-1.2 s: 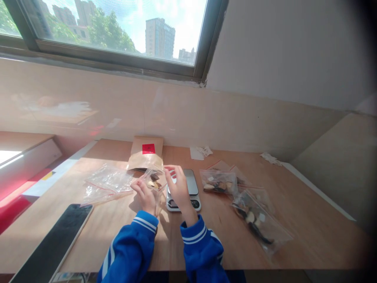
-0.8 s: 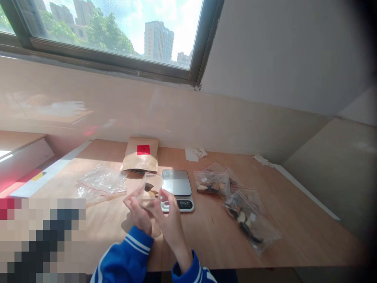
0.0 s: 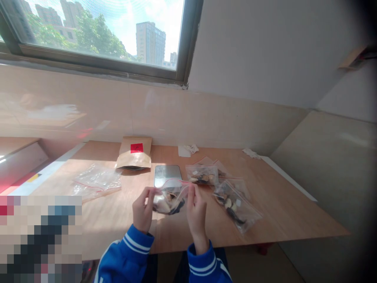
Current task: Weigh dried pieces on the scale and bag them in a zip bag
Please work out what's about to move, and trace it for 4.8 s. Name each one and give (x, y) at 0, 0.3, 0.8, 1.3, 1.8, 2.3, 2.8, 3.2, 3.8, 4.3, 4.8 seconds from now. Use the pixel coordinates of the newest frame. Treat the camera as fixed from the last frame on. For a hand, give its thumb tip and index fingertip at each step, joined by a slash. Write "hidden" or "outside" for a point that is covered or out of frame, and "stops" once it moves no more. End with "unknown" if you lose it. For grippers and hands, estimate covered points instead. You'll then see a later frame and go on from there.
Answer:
clear zip bag filled with dried pieces: (170, 200) (170, 201) (169, 202) (169, 204) (170, 203) (171, 203) (172, 204) (172, 206) (172, 206) (171, 206) (170, 208)
left hand: (153, 189)/(158, 193) (153, 189)/(158, 192) (156, 192)/(160, 191) (151, 191)/(155, 194) (153, 192)/(157, 193) (158, 193)/(158, 191) (161, 195)/(161, 194) (163, 198)/(163, 198) (167, 199)/(166, 199) (167, 200)/(166, 201) (170, 203)/(168, 203)
right hand: (192, 188)/(184, 190) (197, 189)/(187, 193) (192, 192)/(186, 193) (193, 193)/(189, 192) (195, 192)/(191, 194) (190, 194)/(189, 194) (192, 195)/(189, 191) (188, 196)/(184, 195) (186, 197)/(182, 193) (183, 199)/(182, 198) (176, 206)/(173, 200)

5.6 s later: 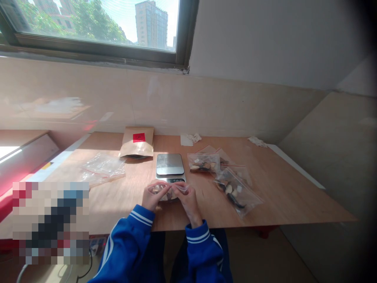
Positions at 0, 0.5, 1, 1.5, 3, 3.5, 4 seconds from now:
clear zip bag filled with dried pieces: (170, 193) (169, 193) (168, 195) (164, 197) (210, 171) stops
brown paper pouch with red label: (137, 143) (137, 143) hidden hidden (142, 151) (145, 156) (145, 157)
left hand: (170, 187)/(168, 186) (166, 185)/(167, 186) (161, 182)/(165, 189) (136, 180)/(155, 190) (136, 160)/(137, 152) (141, 175)/(142, 164) (141, 175)/(142, 165)
right hand: (173, 187)/(172, 186) (173, 186)/(171, 186) (179, 184)/(171, 186) (198, 182)/(185, 191) (143, 177)/(141, 175) unknown

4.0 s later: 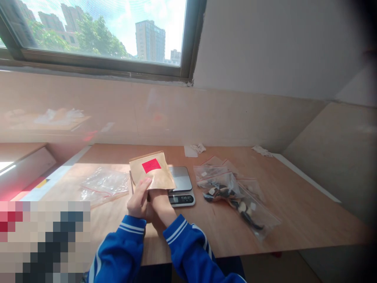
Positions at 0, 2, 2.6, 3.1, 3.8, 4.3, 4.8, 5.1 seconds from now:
brown paper pouch with red label: (151, 172) hidden hidden (149, 160) (150, 160) (150, 159) (144, 158) (145, 158)
right hand: (144, 185)/(143, 175) (180, 172)/(175, 164) (192, 165)/(189, 155) (202, 165)/(196, 161) (183, 179)/(183, 172) (189, 174)/(186, 171) (181, 180)/(182, 174) (186, 175)/(184, 175)

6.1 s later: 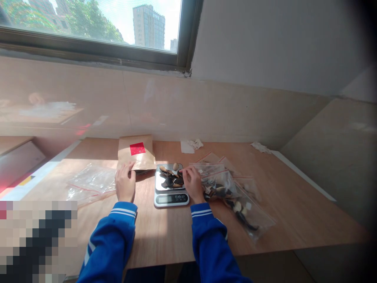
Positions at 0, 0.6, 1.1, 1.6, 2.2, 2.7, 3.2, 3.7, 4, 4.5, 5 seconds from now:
brown paper pouch with red label: (137, 154) (136, 154) (129, 153) stops
left hand: (133, 171)/(135, 162) (140, 176)/(147, 167) (132, 171)/(134, 163) (149, 175)/(155, 169) (159, 177)/(163, 169) (165, 179)/(169, 169) (158, 177)/(161, 175) (159, 178)/(162, 169) (158, 178)/(163, 169) (160, 181)/(167, 172) (163, 184)/(170, 178)
right hand: (185, 171)/(180, 173) (191, 170)/(185, 169) (197, 169)/(190, 171) (197, 170)/(188, 174) (198, 170)/(189, 174) (185, 171)/(178, 172) (181, 174)/(173, 174) (178, 175)/(173, 174) (176, 177)/(173, 174) (173, 176)/(173, 175) (190, 169)/(189, 170)

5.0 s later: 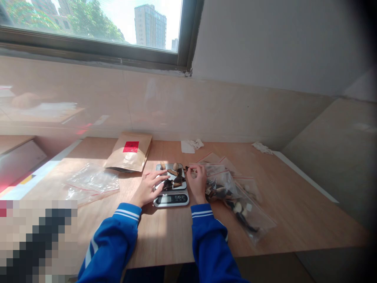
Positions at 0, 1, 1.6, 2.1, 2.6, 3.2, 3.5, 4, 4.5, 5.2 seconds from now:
small dark dried piece: (187, 168) (189, 179) stops
empty clear zip bag: (94, 179) (94, 179) (94, 179) (94, 179) (94, 179) (89, 182) (89, 173) (150, 175) (148, 180) (155, 174)
left hand: (163, 184)/(170, 178) (167, 184)/(168, 181) (164, 181)/(167, 177) (150, 174)/(155, 171) (142, 172)/(145, 169) (108, 181)/(107, 181) (102, 182)/(101, 177) (146, 198)/(152, 184) (148, 204)/(146, 192) (142, 200)/(144, 190)
right hand: (191, 169)/(190, 170) (191, 169)/(192, 168) (187, 169)/(182, 168) (185, 172)/(183, 170) (183, 179)/(180, 179) (197, 175)/(196, 172) (197, 174)/(199, 169) (154, 187)/(151, 186) (158, 203)/(149, 201) (153, 193)/(150, 194)

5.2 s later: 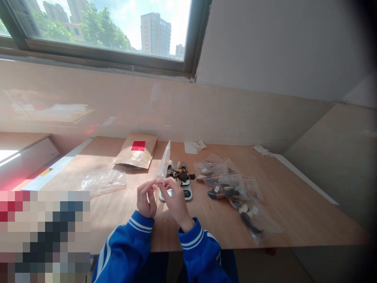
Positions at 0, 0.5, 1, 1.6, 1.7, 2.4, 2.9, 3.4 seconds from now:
empty clear zip bag: (163, 166) (155, 176) (154, 173) (157, 171) (154, 174) (147, 179) stops
left hand: (150, 191)/(152, 182) (153, 193)/(150, 183) (156, 188)/(155, 186) (164, 189)/(159, 178) (163, 188)/(159, 182) (144, 187)/(142, 182) stops
right hand: (160, 184)/(157, 185) (155, 186)/(152, 191) (169, 175)/(162, 171) (165, 175)/(164, 180) (163, 178)/(162, 182) (186, 175)/(181, 171) (182, 186)/(180, 186) (187, 179)/(185, 179)

